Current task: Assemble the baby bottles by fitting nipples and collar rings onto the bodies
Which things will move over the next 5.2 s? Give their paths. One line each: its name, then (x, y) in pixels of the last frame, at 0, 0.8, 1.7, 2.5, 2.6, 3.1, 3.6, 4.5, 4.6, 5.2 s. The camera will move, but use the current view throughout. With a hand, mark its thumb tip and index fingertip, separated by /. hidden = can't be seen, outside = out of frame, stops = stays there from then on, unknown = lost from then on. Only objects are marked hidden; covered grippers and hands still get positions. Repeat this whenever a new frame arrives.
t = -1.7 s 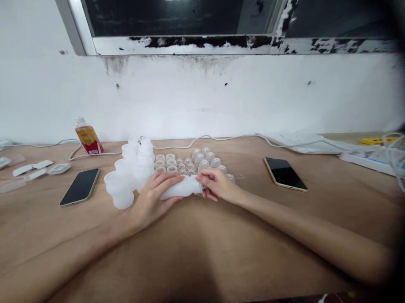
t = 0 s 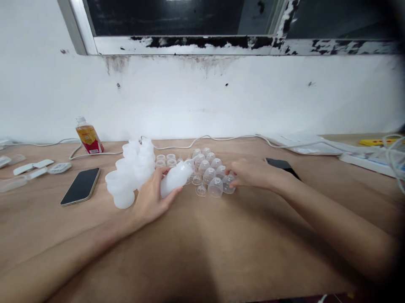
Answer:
frosted baby bottle body: (173, 180) (169, 178) (172, 181) (175, 187) (175, 188) (178, 196) (230, 140) (226, 150) stops
collar ring with nipple: (187, 168) (179, 165) (186, 169) (192, 176) (192, 176) (193, 178) (239, 129) (230, 138) stops
clear dome cap: (228, 183) (202, 158) (199, 162) (199, 172) (199, 171) (199, 172) (243, 124) (231, 133) stops
left hand: (179, 187)/(172, 170) (174, 180)/(170, 169) (178, 185)/(176, 173) (182, 191)/(181, 177) (183, 192)/(183, 178) (184, 192)/(186, 183) (188, 209)/(196, 198) (182, 225)/(191, 200) stops
right hand: (229, 184)/(230, 179) (212, 162)/(209, 156) (207, 167)/(201, 157) (206, 177)/(195, 163) (206, 178)/(194, 163) (204, 178)/(192, 163) (241, 127)/(239, 120) (194, 193)/(186, 169) (188, 225)/(181, 195) (189, 225)/(183, 198)

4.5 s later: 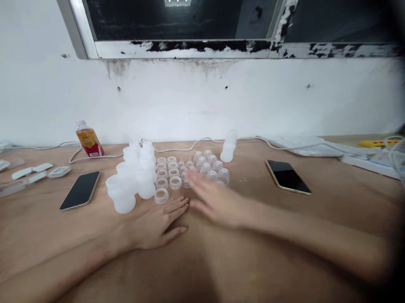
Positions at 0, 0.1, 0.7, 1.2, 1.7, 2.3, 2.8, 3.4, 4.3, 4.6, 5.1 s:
translucent collar ring: (161, 196) (161, 196) (161, 196) (161, 196) (161, 196) (171, 195) (176, 202) (176, 188) (179, 189) (181, 190) (181, 192)
clear silicone nipple: (203, 195) (203, 195) (203, 195) (203, 195) (203, 195) (203, 192) (198, 194) (190, 197) (197, 186) (191, 190) (187, 193)
left hand: (185, 232)/(193, 205) (184, 234)/(191, 204) (185, 234)/(191, 204) (184, 234)/(192, 204) (184, 233)/(188, 210) (179, 224)/(183, 208) (178, 214)/(182, 193) (181, 192)/(175, 183) (183, 196)/(176, 184) (184, 197)/(180, 186) (185, 201)/(180, 188)
right hand: (197, 198)/(187, 173) (191, 231)/(182, 199) (192, 231)/(185, 202) (191, 232)/(185, 202) (191, 231)/(183, 206) (209, 200)/(198, 195) (200, 208)/(188, 205) (190, 200)/(187, 186) (195, 189)/(192, 180) (191, 194)/(191, 185) (188, 188)/(181, 187)

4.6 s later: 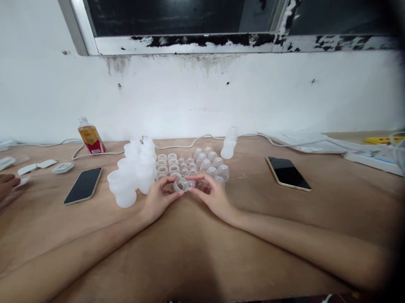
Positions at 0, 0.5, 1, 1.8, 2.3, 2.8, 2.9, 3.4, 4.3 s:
translucent collar ring: (180, 185) (180, 187) (184, 189) (181, 191) (182, 192) (182, 196) (182, 196) (182, 194) (183, 191)
clear silicone nipple: (190, 184) (186, 187) (184, 188) (181, 190) stops
left hand: (184, 192)/(180, 181) (185, 195)/(180, 183) (185, 197)/(184, 184) (181, 188)/(177, 189) (184, 191)/(177, 190) (182, 200)/(177, 196) (181, 199)/(177, 195) (181, 197)/(179, 195) (179, 194)/(178, 191)
right hand: (191, 189)/(190, 180) (187, 183)/(180, 182) (185, 184)/(181, 182) (185, 189)/(185, 191) (186, 191)/(185, 190) (186, 201)/(181, 193) (186, 201)/(181, 193) (187, 199)/(181, 192) (187, 195)/(181, 188)

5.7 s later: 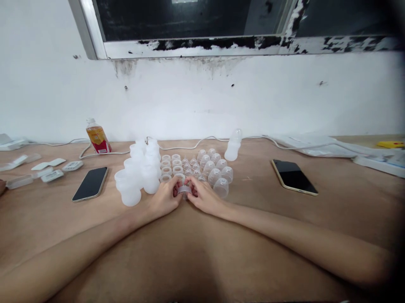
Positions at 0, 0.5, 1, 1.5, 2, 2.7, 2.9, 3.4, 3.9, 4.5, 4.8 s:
translucent collar ring: (184, 189) (185, 191) (185, 190) (190, 184) (191, 186) (195, 179) (197, 173) (196, 181) (195, 182) (199, 190) (196, 182)
clear silicone nipple: (184, 189) (185, 190) (185, 190) (191, 185) (192, 183) (198, 178) (202, 174) (202, 179) (202, 180) (205, 186) (201, 179)
frosted baby bottle body: (128, 189) (128, 189) (128, 189) (128, 189) (125, 194) (176, 184) (178, 183) (179, 188) (179, 189) (182, 194) (179, 189)
left hand: (182, 192)/(182, 189) (183, 188)/(183, 187) (182, 188)/(183, 187) (165, 177)/(156, 165) (132, 192)/(117, 193) (181, 191)/(175, 178) (183, 193)/(179, 179) (185, 196)/(183, 182) (186, 197)/(183, 181) (188, 204)/(186, 183) (187, 197)/(184, 182)
right hand: (189, 193)/(184, 186) (188, 188)/(187, 188) (188, 188)/(183, 185) (193, 185)/(183, 180) (193, 183)/(190, 173) (196, 181)/(197, 175) (196, 181)/(198, 170) (198, 190)/(191, 177) (200, 188)/(192, 177) (194, 186)/(198, 190) (198, 192)/(189, 176)

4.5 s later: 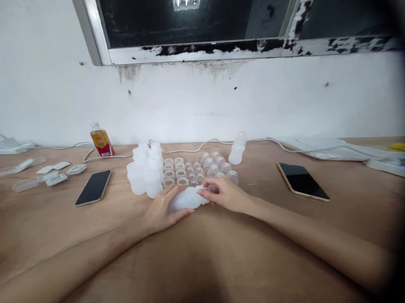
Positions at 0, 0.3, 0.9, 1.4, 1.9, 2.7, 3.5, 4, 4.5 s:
translucent collar ring: (203, 195) (200, 187) (202, 197) (194, 182) (194, 181) (196, 183) (197, 190) (198, 190) (248, 133)
clear silicone nipple: (209, 192) (206, 185) (202, 180) (199, 177) (199, 176) (203, 180) (205, 186) (206, 186) (261, 126)
frosted baby bottle body: (185, 199) (183, 194) (185, 200) (182, 192) (181, 192) (180, 193) (181, 199) (181, 198) (225, 150)
clear dome cap: hidden hidden hidden (226, 193) (201, 200) (209, 178) (208, 184) (207, 185) (264, 124)
left hand: (193, 210)/(190, 188) (191, 203)/(188, 187) (187, 208)/(187, 191) (187, 200)/(182, 187) (185, 198)/(182, 186) (187, 197)/(182, 185) (189, 205)/(186, 192) (189, 204)/(188, 192) (190, 210)/(189, 183)
right hand: (199, 192)/(203, 195) (203, 198)/(193, 181) (195, 193)/(204, 202) (221, 188)/(232, 187) (200, 193)/(200, 194) (213, 175)/(209, 173) (202, 194)/(202, 181) (199, 201)/(200, 183) (238, 151)/(241, 124)

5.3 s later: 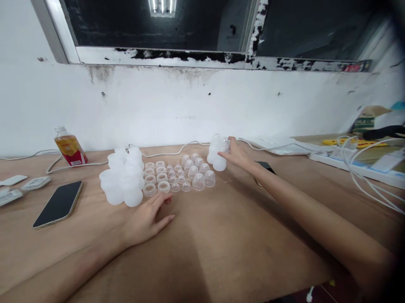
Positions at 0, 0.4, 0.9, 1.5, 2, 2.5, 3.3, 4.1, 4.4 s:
translucent collar ring: (164, 187) (164, 187) (164, 187) (163, 187) (164, 204) (163, 196) (164, 199) (163, 198) (167, 200)
clear silicone nipple: (187, 186) (187, 186) (187, 186) (183, 187) (175, 198) (175, 182) (175, 182) (166, 196) (167, 199)
left hand: (172, 216)/(176, 198) (169, 223)/(174, 200) (168, 225)/(173, 199) (166, 208)/(170, 191) (167, 210)/(170, 196) (163, 204)/(162, 186) (165, 206)/(163, 187) (165, 205)/(164, 188) (166, 206)/(170, 191)
right hand: (219, 153)/(228, 138) (191, 184)/(186, 160) (175, 232)/(168, 205) (178, 193)/(176, 175) (174, 199)/(173, 196) (177, 189)/(172, 181) (179, 184)/(175, 176) (171, 203)/(166, 204) (170, 199)/(167, 188)

